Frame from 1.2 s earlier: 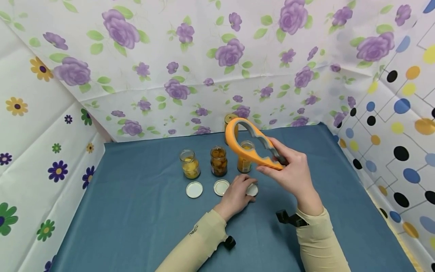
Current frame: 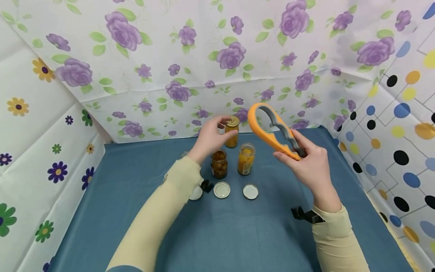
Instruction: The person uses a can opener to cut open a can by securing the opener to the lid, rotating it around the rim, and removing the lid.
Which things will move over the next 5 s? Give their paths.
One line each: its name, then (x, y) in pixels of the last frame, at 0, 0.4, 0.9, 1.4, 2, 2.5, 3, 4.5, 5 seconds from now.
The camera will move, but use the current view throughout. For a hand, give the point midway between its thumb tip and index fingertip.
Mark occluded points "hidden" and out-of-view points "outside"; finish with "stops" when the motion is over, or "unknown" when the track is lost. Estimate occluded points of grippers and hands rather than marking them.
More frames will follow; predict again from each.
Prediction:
orange and grey jar opener: (275, 132) (275, 134) (279, 139) (281, 139) (284, 140) (285, 140) (285, 140) (288, 140) (284, 138)
tall glass jar of orange fruit: (232, 136) (233, 135) (233, 135) (232, 136) (233, 135) (233, 134) (233, 135) (233, 130) (231, 116)
gold jar lid with white inside: (232, 121) (234, 122) (234, 122) (234, 122) (234, 122) (233, 121) (233, 121) (233, 116) (226, 97)
left hand: (233, 127) (230, 123) (232, 123) (234, 123) (233, 124) (231, 123) (231, 126) (232, 123) (230, 109)
right hand: (278, 142) (278, 144) (281, 148) (283, 148) (286, 150) (287, 150) (287, 150) (290, 149) (286, 148)

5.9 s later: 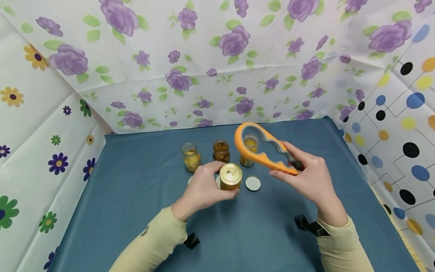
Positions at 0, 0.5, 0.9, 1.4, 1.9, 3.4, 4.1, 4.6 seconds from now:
orange and grey jar opener: (266, 150) (257, 158) (243, 175) (233, 181) (230, 182) (230, 183) (233, 177) (241, 165)
tall glass jar of orange fruit: (230, 186) (232, 194) (231, 195) (231, 197) (231, 199) (231, 198) (233, 193) (233, 192)
gold jar lid with white inside: (230, 174) (233, 185) (231, 182) (233, 183) (233, 184) (234, 183) (236, 178) (245, 168)
left hand: (233, 180) (234, 188) (235, 188) (236, 190) stops
right hand: (271, 158) (262, 165) (251, 179) (239, 183) (237, 179) (237, 184) (241, 178) (250, 171)

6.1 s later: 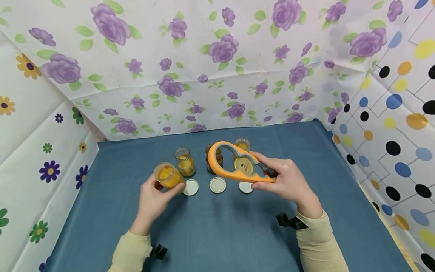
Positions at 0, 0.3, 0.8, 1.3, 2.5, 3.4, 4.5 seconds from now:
orange and grey jar opener: (240, 163) (238, 165) (236, 167) (234, 167) (228, 172) (224, 185) (230, 180)
tall glass jar of orange fruit: (169, 177) (156, 167) (155, 161) stops
gold jar lid with white inside: (244, 165) (242, 168) (240, 170) (238, 169) (231, 174) (228, 184) hidden
left hand: (178, 176) (163, 165) (160, 158) (159, 162) (177, 164) (223, 174) (204, 178)
right hand: (248, 170) (247, 171) (245, 172) (243, 172) (237, 176) (234, 184) (238, 180)

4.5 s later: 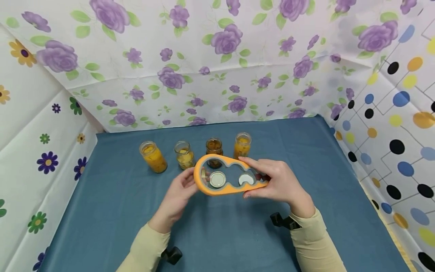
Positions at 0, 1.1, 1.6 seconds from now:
orange and grey jar opener: (230, 176) (238, 171) (286, 146)
left hand: (204, 173) (167, 178) (147, 168)
right hand: (239, 177) (248, 177) (287, 157)

